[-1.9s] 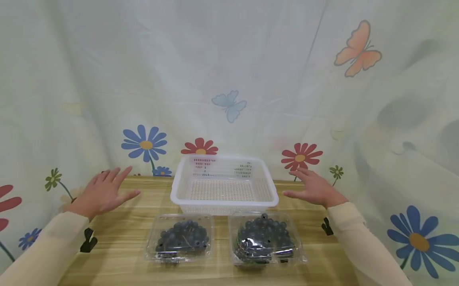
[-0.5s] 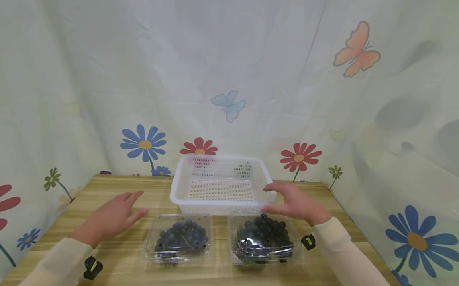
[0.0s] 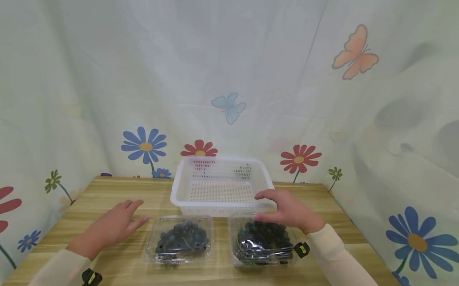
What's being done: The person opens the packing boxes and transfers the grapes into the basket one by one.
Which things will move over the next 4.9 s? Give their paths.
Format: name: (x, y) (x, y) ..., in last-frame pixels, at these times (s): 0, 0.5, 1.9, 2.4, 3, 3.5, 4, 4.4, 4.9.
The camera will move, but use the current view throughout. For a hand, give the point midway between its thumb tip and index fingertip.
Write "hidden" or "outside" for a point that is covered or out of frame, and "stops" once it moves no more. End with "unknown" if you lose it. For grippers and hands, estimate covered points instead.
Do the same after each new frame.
left hand: (145, 208) (144, 214) (145, 218) (146, 222) (148, 223) (149, 227) (150, 231) stops
right hand: (249, 206) (245, 211) (226, 222) (212, 228) (193, 233) (182, 247) (180, 247) (179, 249) (178, 251)

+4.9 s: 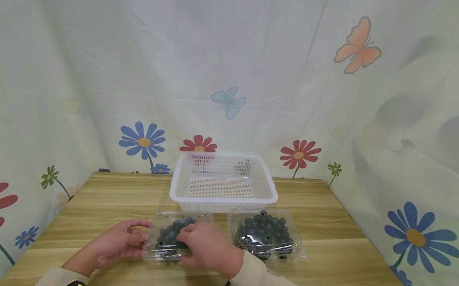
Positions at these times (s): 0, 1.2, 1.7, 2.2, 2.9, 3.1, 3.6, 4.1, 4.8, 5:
right hand: (177, 247) (174, 248) (169, 246) (166, 244) (165, 242) (166, 242) (171, 241) (185, 238) (189, 238) (189, 236)

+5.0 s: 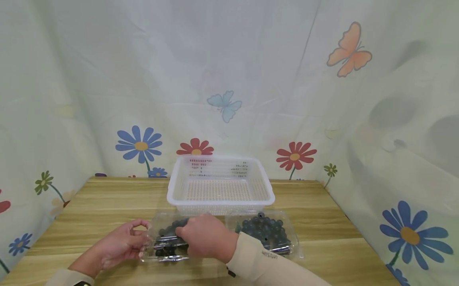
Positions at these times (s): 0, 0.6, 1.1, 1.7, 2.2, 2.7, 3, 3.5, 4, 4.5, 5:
clear plastic clamshell box: (177, 238) (177, 238) (176, 241) (171, 246) (172, 249) (174, 249) (173, 252) (172, 251) (170, 250) (167, 248) (165, 246)
bunch of dark grapes: (174, 240) (174, 244) (175, 249) (167, 255) (161, 256) (160, 256) (157, 260) (156, 260) (151, 256) (146, 251) (145, 247)
left hand: (150, 233) (152, 234) (145, 238) (141, 232) (147, 224) (151, 220) (143, 221) (128, 250) (128, 240) (124, 232) (122, 230)
right hand: (187, 239) (180, 233) (177, 224) (182, 218) (195, 219) (204, 224) (208, 222) (211, 213) (212, 220) (211, 228) (212, 230)

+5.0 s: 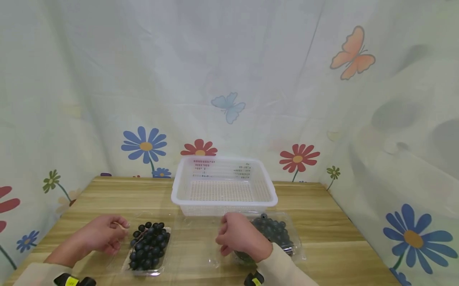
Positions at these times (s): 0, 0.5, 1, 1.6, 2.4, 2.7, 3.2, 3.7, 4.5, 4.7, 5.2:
right hand: (215, 230) (214, 243) (213, 236) (205, 229) (172, 218) (162, 215) (149, 219) (146, 223) (143, 229) (142, 233) unknown

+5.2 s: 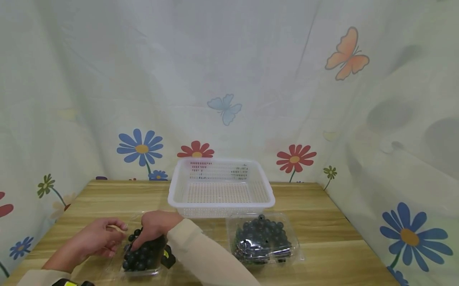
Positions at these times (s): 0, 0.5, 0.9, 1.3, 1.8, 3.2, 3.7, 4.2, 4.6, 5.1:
bunch of dark grapes: (143, 252) (142, 252) (141, 253) (141, 253) (142, 251) (146, 240) (147, 240) (148, 237) (151, 234) (154, 230)

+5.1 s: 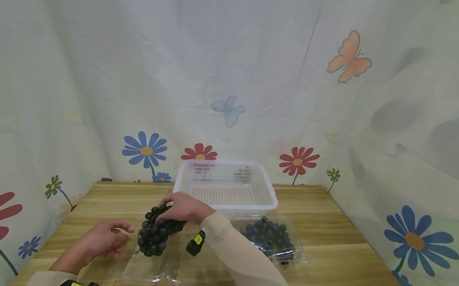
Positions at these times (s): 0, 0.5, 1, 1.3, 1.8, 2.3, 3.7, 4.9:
bunch of dark grapes: (158, 230) (165, 223) (172, 215) (176, 210) (184, 200) (191, 191) (202, 183) (207, 186)
right hand: (155, 214) (161, 208) (169, 201) (173, 196) (182, 187) (191, 178) (203, 172) (206, 174)

